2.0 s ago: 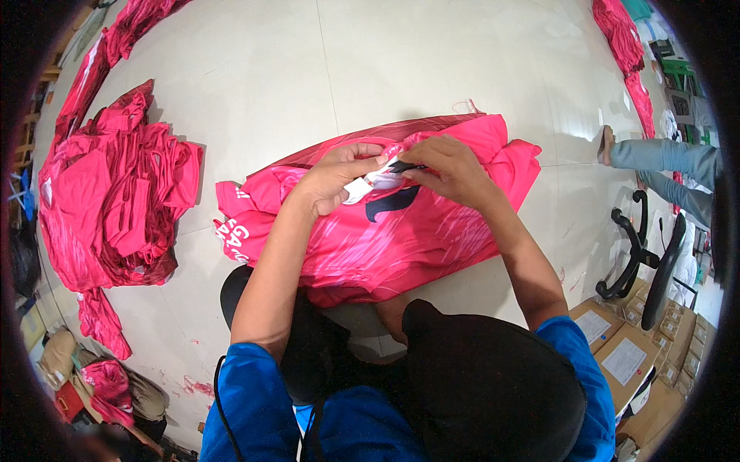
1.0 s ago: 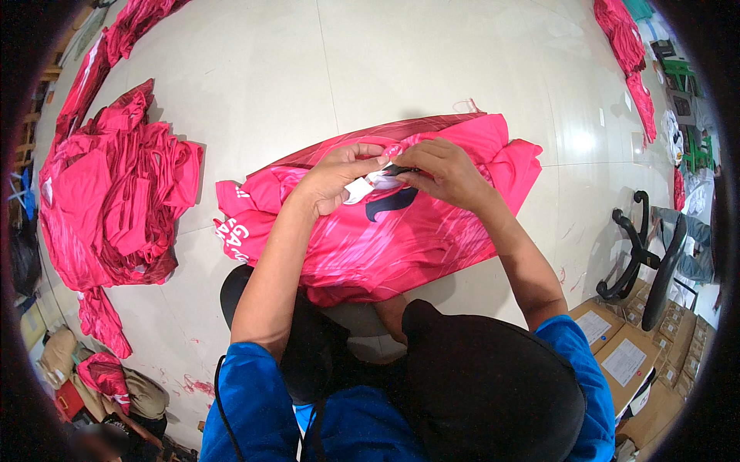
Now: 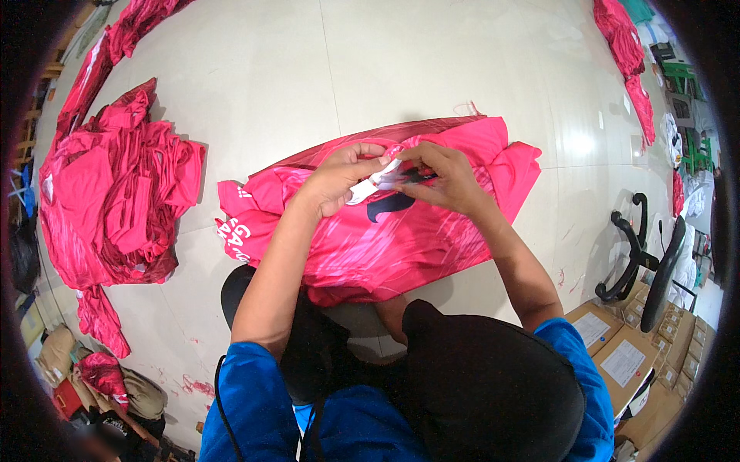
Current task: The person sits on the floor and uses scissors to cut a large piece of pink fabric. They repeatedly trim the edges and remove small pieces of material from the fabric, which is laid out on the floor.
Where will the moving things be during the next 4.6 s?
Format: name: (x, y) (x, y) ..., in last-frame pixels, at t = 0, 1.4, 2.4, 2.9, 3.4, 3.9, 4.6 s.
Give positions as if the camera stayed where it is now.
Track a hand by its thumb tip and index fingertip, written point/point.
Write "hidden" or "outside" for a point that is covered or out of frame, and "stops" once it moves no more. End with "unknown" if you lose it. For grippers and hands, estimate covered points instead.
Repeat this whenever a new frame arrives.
blue-handled thread scissors: (412, 174) (434, 147) (400, 183) (402, 181) (398, 179) stops
left hand: (385, 160)/(384, 154) (388, 163)/(385, 161) (376, 150)/(378, 154) stops
right hand: (404, 182)/(402, 162) (417, 147)/(415, 156) (406, 165)/(382, 178) (407, 164)/(385, 180) (400, 164)/(385, 176) (392, 163)/(385, 174) (393, 162)/(385, 175)

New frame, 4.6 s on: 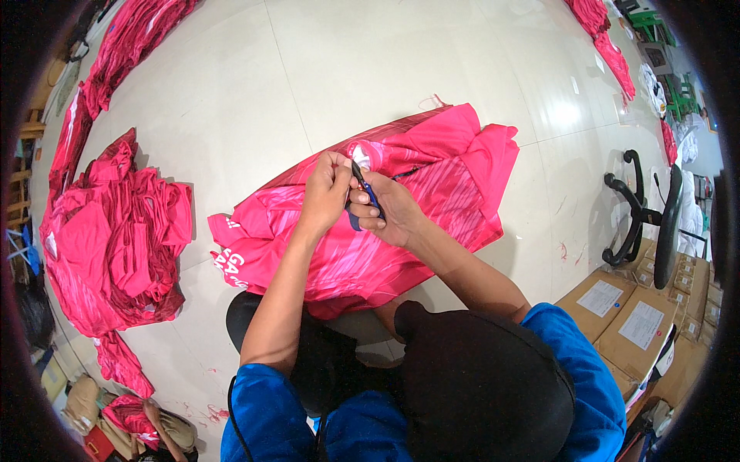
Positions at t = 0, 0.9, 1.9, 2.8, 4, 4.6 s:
pink printed jersey: (368, 236) (370, 236) (368, 236) (369, 223) stops
blue-handled thread scissors: (365, 188) (365, 190) (365, 188) (386, 131) (399, 153) (401, 151)
left hand: (348, 161)/(349, 166) (341, 157)/(348, 166) (341, 157)/(347, 166) (199, 332)/(188, 326) (351, 148)/(348, 145) (367, 171)/(364, 162)
right hand: (362, 170)/(358, 185) (363, 172)/(353, 190) (361, 168)/(352, 185) (367, 148)/(384, 142) (386, 156)/(389, 154) (389, 154)/(391, 149)

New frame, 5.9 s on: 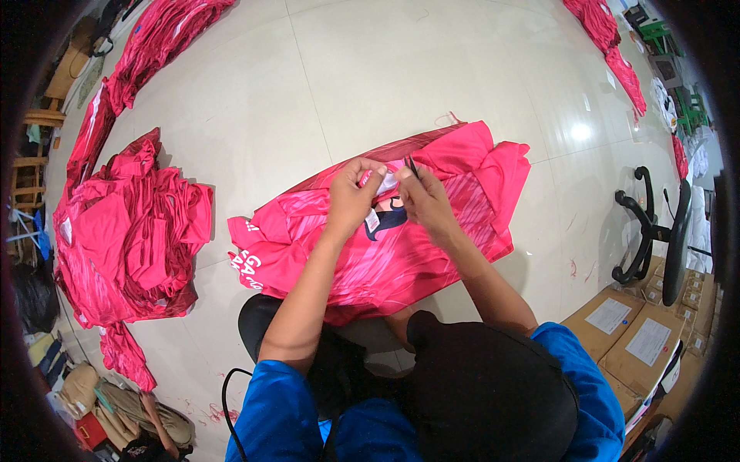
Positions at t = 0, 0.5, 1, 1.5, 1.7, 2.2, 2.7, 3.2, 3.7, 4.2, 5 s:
blue-handled thread scissors: (414, 171) (400, 196) (398, 196) (426, 180) (418, 173) (436, 169) (432, 171) (431, 174) (432, 173) (429, 172) (415, 211)
left hand: (382, 170)/(382, 170) (379, 167)/(379, 170) (381, 169)/(381, 173) (366, 162)/(367, 168) (379, 172)/(377, 177) (382, 180)/(383, 180) (391, 183)/(393, 176) stops
right hand: (405, 174)/(394, 188) (401, 179)/(388, 197) (399, 178)/(390, 195) (409, 172)/(405, 185) (401, 163)/(402, 178) (419, 169)/(427, 185) (417, 170)/(423, 185) (416, 174)/(421, 188) (416, 174)/(422, 188) (414, 173)/(420, 188) (418, 188)/(399, 209)

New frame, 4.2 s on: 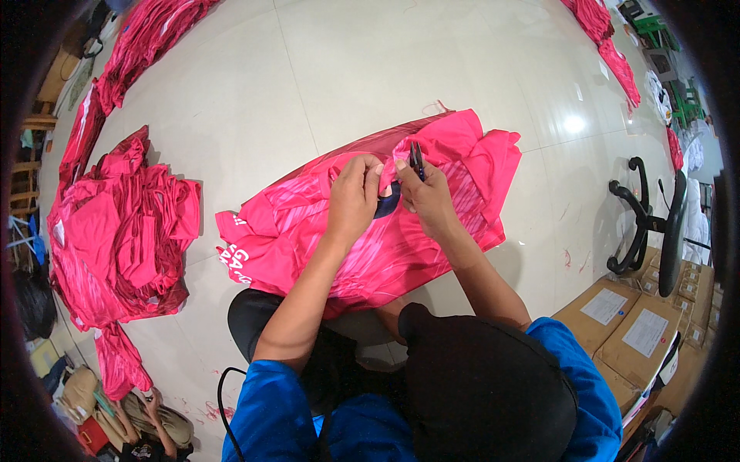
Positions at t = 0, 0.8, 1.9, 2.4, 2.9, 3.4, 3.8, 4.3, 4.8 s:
pink printed jersey: (382, 223) (379, 227) (379, 228) (382, 226) (372, 218) (367, 223) (366, 222) (363, 224) (361, 225)
blue-handled thread scissors: (416, 161) (402, 200) (399, 190) (401, 191) (431, 158) (420, 158) (344, 172) (351, 155) (341, 153)
left hand: (380, 166)/(377, 165) (380, 169)/(374, 171) (386, 174)/(382, 172) (386, 175)/(383, 171) (296, 176)/(303, 180) (216, 359)/(212, 360) (318, 190)/(304, 186) (308, 181)/(308, 172) (314, 179)/(313, 171)
right hand: (401, 161)/(408, 176) (405, 176)/(386, 198) (400, 170)/(391, 191) (400, 173)/(395, 193) (399, 160)/(420, 156) (400, 162)/(417, 145) (340, 188)/(344, 179) (338, 161)/(341, 165) (329, 160)/(342, 164)

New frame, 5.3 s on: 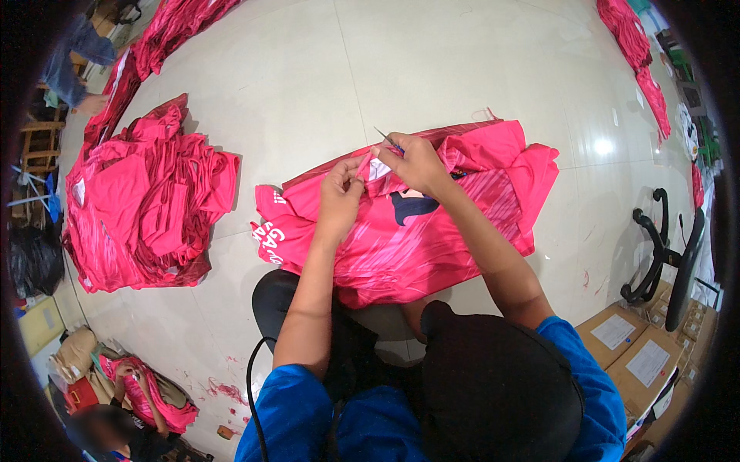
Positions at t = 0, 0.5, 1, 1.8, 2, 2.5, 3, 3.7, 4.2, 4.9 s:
pink printed jersey: (405, 219) (403, 227) (403, 223) (403, 222) (403, 237) (404, 237) (407, 219) (414, 217) (417, 216) (413, 224)
blue-handled thread scissors: (391, 142) (388, 171) (403, 158) (406, 168) (397, 196) (393, 191) (480, 135) (494, 136) (513, 142) (540, 205)
left hand: (366, 176)/(367, 160) (363, 174)/(353, 153) (364, 178)/(362, 152) (370, 166)/(371, 168) (365, 163)/(368, 166) (371, 165)/(371, 169) (213, 289)/(218, 288) (324, 192)/(318, 175) (296, 200)/(290, 188) (317, 265)/(308, 247)
right hand: (377, 151)/(388, 151) (375, 176)/(384, 166) (384, 165)/(385, 171) (406, 149)/(387, 171) (395, 170)/(381, 196) (391, 169)/(383, 192) (471, 136)/(465, 144) (486, 147)/(487, 132) (500, 143)/(508, 139) (527, 205)/(528, 189)

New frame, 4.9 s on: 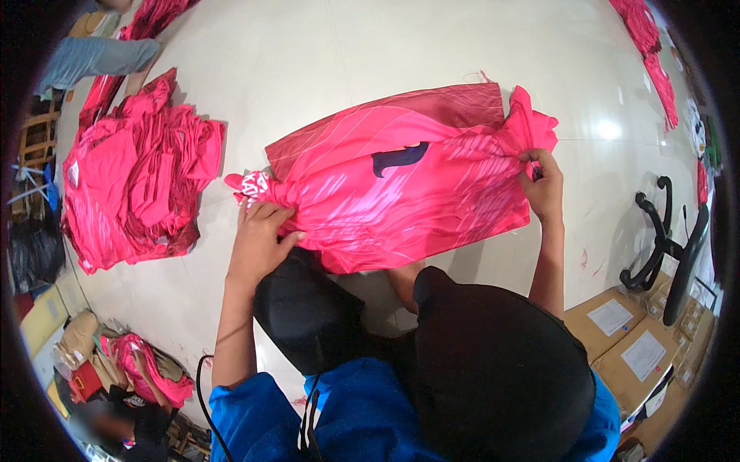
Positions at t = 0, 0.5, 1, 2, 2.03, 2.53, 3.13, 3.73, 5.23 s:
pink printed jersey: (399, 185) (393, 188) (392, 187) (388, 187) (388, 185) (389, 184) (397, 178) (380, 179) (384, 179)
blue-handled thread scissors: (536, 172) (448, 191) (391, 220) (382, 221) (380, 221) (490, 124) (506, 110) (497, 158) (483, 167)
left hand: (298, 227)/(289, 208) (365, 223)/(362, 211) (357, 215)/(355, 211) (357, 214)/(354, 210) (356, 213)/(354, 210) (211, 344)/(198, 343) (288, 184)/(258, 169) (279, 160)/(251, 130) (448, 157)/(445, 159)
right hand: (523, 172)/(525, 155) (434, 190)/(435, 177) (386, 229)/(391, 213) (375, 227)/(382, 216) (375, 227)/(382, 216) (475, 128)/(483, 131) (488, 110)/(506, 115) (483, 147)/(490, 146) (466, 164)/(465, 161)

